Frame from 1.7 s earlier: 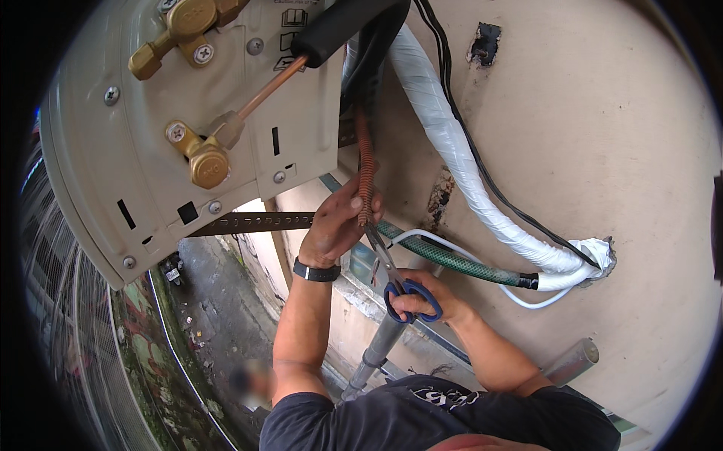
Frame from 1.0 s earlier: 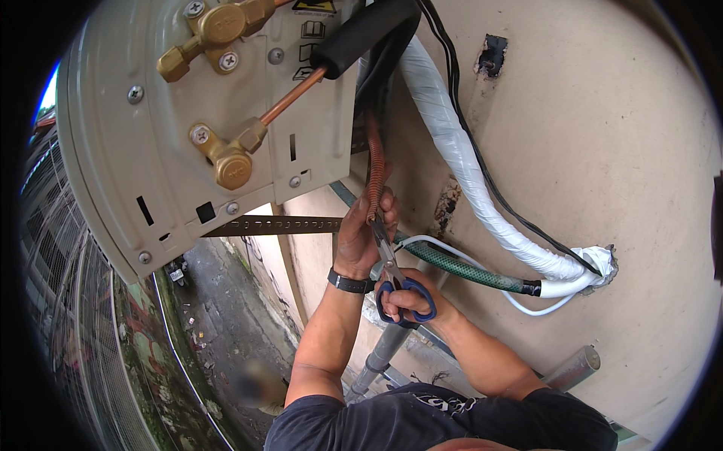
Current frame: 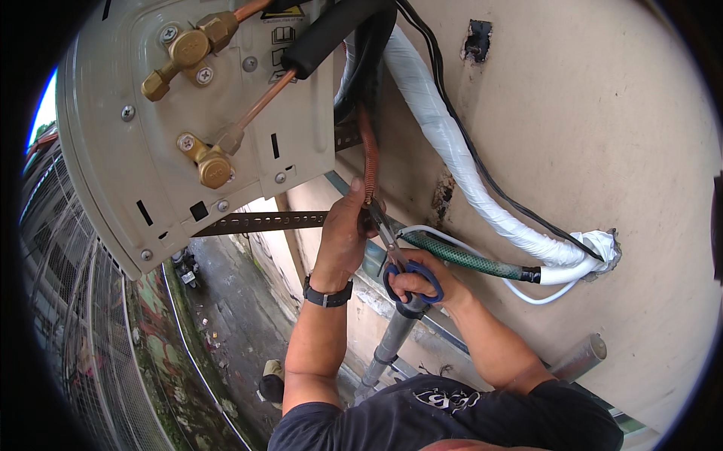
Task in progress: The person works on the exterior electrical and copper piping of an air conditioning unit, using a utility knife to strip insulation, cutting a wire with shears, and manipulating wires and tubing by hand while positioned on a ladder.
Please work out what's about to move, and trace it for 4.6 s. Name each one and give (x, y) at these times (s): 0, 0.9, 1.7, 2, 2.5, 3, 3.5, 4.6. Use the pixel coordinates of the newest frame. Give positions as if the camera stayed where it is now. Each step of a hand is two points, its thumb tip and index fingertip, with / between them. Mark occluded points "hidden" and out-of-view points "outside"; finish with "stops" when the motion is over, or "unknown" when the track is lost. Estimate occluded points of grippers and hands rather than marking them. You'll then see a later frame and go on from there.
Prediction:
blue-handled scissors: (399, 258) (395, 259) (408, 260) (409, 261) (415, 259) (417, 210) (402, 192) (404, 281)
left hand: (354, 178)/(375, 199) (366, 176)/(383, 202) (378, 174)/(401, 182) (372, 189)/(396, 176) (388, 191)/(399, 169) (392, 213)/(390, 188) (381, 192)/(386, 182) (380, 185)/(386, 180)
right hand: (395, 284)/(393, 283) (379, 280)/(391, 271) (394, 287)/(407, 282) (401, 284)/(416, 278) (408, 288)/(406, 287) (408, 239)/(404, 247) (391, 206)/(390, 218) (392, 300)/(407, 309)

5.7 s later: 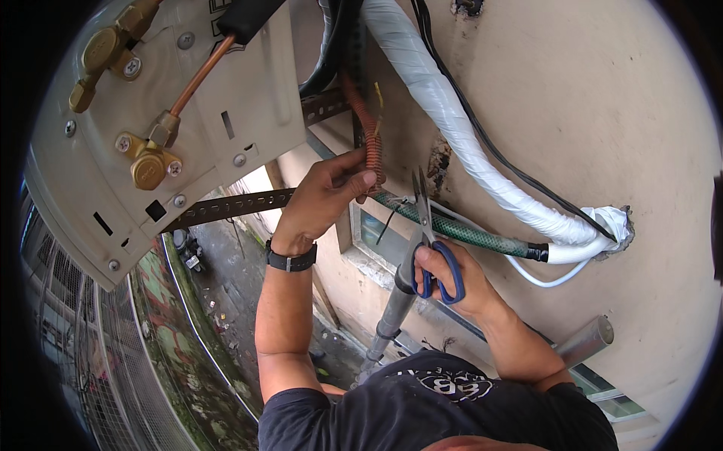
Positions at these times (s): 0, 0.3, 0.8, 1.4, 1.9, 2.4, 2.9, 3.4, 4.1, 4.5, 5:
blue-handled scissors: (428, 235) (414, 252) (427, 237) (435, 219) (422, 222) (440, 209) (425, 215) (397, 245) (424, 244) (420, 261) (394, 170)
orange corrugated wire conduit: (372, 136) (371, 136) (389, 126) (388, 125) (384, 130) (389, 127) (381, 131) (357, 133) (348, 108) stops
left hand: (376, 173)/(379, 157) (373, 179)/(378, 153) (395, 159)/(393, 168) (412, 148)/(414, 149) (398, 172)/(401, 153) (391, 153)/(395, 160) (385, 163)/(388, 160) (365, 161)/(359, 155) (347, 141)/(344, 120) (353, 139)/(349, 131) (344, 139)/(342, 134)
right hand: (419, 248)/(421, 269) (403, 273)/(415, 283) (420, 258)/(421, 268) (436, 237)/(423, 262) (437, 232)/(415, 267) (473, 204)/(445, 249) (450, 212)/(420, 256) (410, 265)/(405, 292) (417, 280)/(422, 272) (409, 295)/(432, 270) (381, 211)/(434, 188)

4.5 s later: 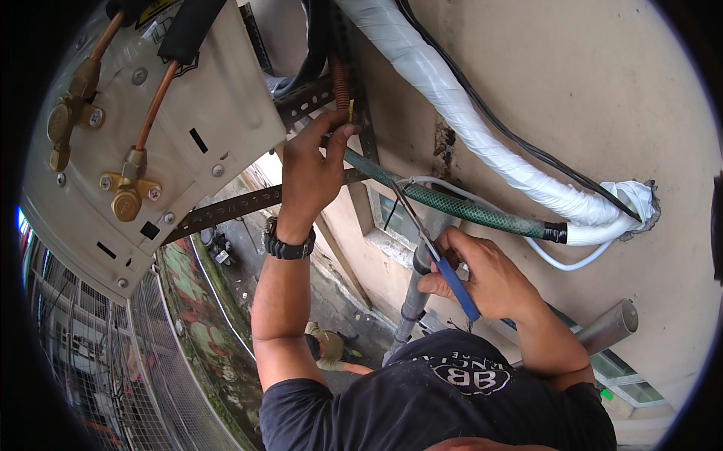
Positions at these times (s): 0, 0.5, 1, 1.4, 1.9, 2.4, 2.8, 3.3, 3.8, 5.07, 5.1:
blue-handled scissors: (430, 246) (393, 153) (385, 138) (396, 151) (395, 149) (393, 152) (392, 155) (449, 203) (475, 257) (461, 241) (454, 236)
orange corrugated wire conduit: (341, 95) (340, 97) (340, 94) (344, 100) (340, 98) (343, 98) (340, 102) (340, 110) (339, 104) (337, 130) (337, 130)
thin white electrical cable: (500, 211) (500, 211) (500, 211) (500, 211) (500, 211) (500, 211) (500, 211) (500, 211) (500, 211) (485, 206) (484, 205)
left hand: (350, 125)/(347, 116) (340, 126)/(339, 121) (350, 129)/(349, 123) (356, 134)/(358, 124) (355, 135)/(358, 125) (353, 136)/(355, 129) (357, 136)/(357, 129) (364, 163)/(357, 130) (340, 141)/(337, 119) (356, 228)/(356, 219) (355, 229)/(355, 219)
right hand: (420, 282)/(445, 255) (383, 198)/(439, 168) (374, 181)/(430, 151) (382, 189)/(439, 170) (374, 189)/(433, 161) (371, 190)/(428, 166) (366, 191)/(427, 180) (415, 247)/(454, 206) (471, 326)/(471, 278) (456, 294)/(469, 268) (450, 286)/(466, 259)

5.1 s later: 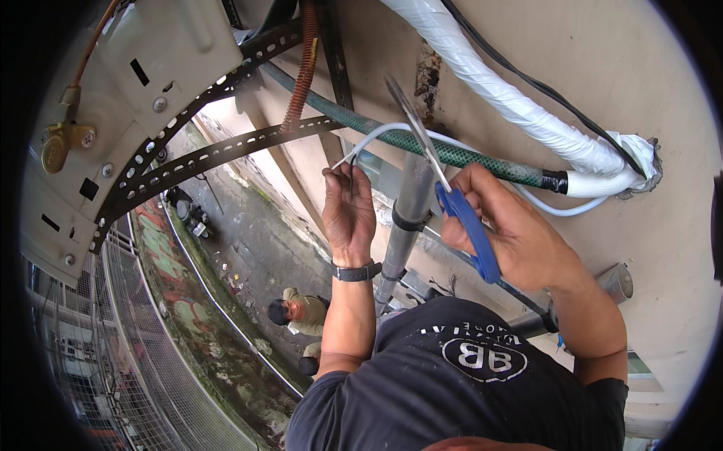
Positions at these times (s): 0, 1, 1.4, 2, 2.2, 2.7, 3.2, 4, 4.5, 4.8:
blue-handled scissors: (442, 179) (384, 137) (392, 116) (382, 84) (376, 78) (374, 79) (362, 90) (370, 82) (372, 76) (364, 72)
orange corrugated wire conduit: (306, 71) (306, 71) (306, 71) (321, 50) (319, 43) (314, 39) stops
thin white electrical cable: (472, 151) (476, 155) (370, 148) (599, 208) stops
left hand: (328, 179)/(327, 169) (344, 190)/(333, 170) (332, 195)/(322, 178) (327, 73)/(326, 66) (325, 69)/(331, 64) (332, 69)/(327, 65) (335, 78)/(334, 68) (335, 65)/(334, 61) stops
right hand: (439, 237)/(456, 208) (388, 178)/(408, 167) (414, 176)/(445, 144) (377, 135)/(427, 98) (369, 128)/(412, 81) (360, 124)/(414, 90) (357, 108)/(420, 140) (353, 101)/(406, 121) (353, 92)/(387, 116) (351, 77)/(384, 115)

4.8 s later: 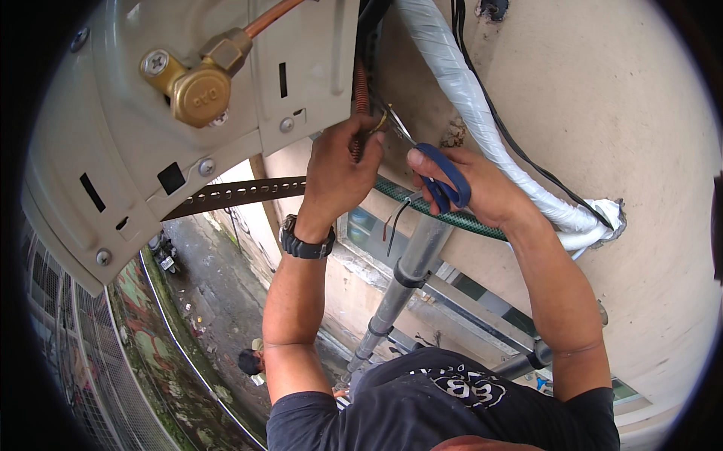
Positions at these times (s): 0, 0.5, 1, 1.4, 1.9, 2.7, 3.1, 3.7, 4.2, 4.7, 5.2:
blue-handled scissors: (413, 147) (411, 159) (410, 167) (409, 164) (401, 155) (408, 151) (408, 149) (407, 148) (418, 157) (410, 154) (409, 170)
orange corrugated wire conduit: (361, 104) (362, 104) (366, 108) (366, 105) (368, 101) (366, 90) (367, 90) (371, 90) (371, 105) (372, 106) (364, 116)
left hand: (379, 135)/(377, 127) (378, 129)/(375, 132) (377, 142)/(374, 140) (376, 147)/(380, 139) (368, 137)/(365, 140) (404, 146)/(370, 142) (403, 143)/(367, 142) (400, 136)/(369, 138) (395, 137)/(375, 127) (368, 132)/(370, 133) (374, 151)/(377, 143)
right hand: (410, 151)/(418, 185) (403, 173)/(421, 187) (402, 190)/(440, 194) (401, 186)/(437, 201) (402, 184)/(428, 171) (401, 175)/(434, 176) (400, 175)/(431, 178) (399, 172)/(430, 178) (406, 165)/(430, 178) (404, 189)/(432, 162) (400, 192)/(439, 204)

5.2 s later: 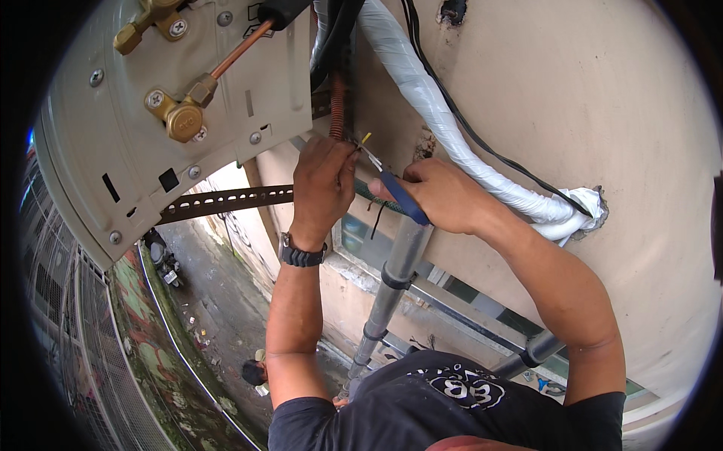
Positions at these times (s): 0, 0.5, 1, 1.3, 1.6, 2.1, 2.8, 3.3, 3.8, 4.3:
blue-handled scissors: (383, 173) (388, 172) (384, 163) (395, 169) (381, 169) (384, 163) (382, 162) (383, 159) (397, 161) (389, 171)
orange corrugated wire conduit: (337, 125) (338, 122) (344, 117) (347, 125) (339, 122) (346, 117) stops
left hand: (352, 157)/(354, 149) (349, 158)/(357, 149) (350, 151)/(344, 149) (354, 166)/(368, 154) (351, 155)/(355, 147) (368, 158)/(350, 152) (368, 149)/(348, 156) (372, 145)/(350, 153) (372, 149)/(356, 147) (348, 142)/(349, 141)
right hand: (374, 193)/(415, 203) (378, 191)/(412, 206) (383, 190)/(411, 179) (380, 182)/(410, 213) (377, 188)/(407, 202) (392, 186)/(410, 177) (386, 184)/(413, 188) (379, 179)/(416, 188) (381, 169)/(401, 182) (381, 191)/(403, 181)

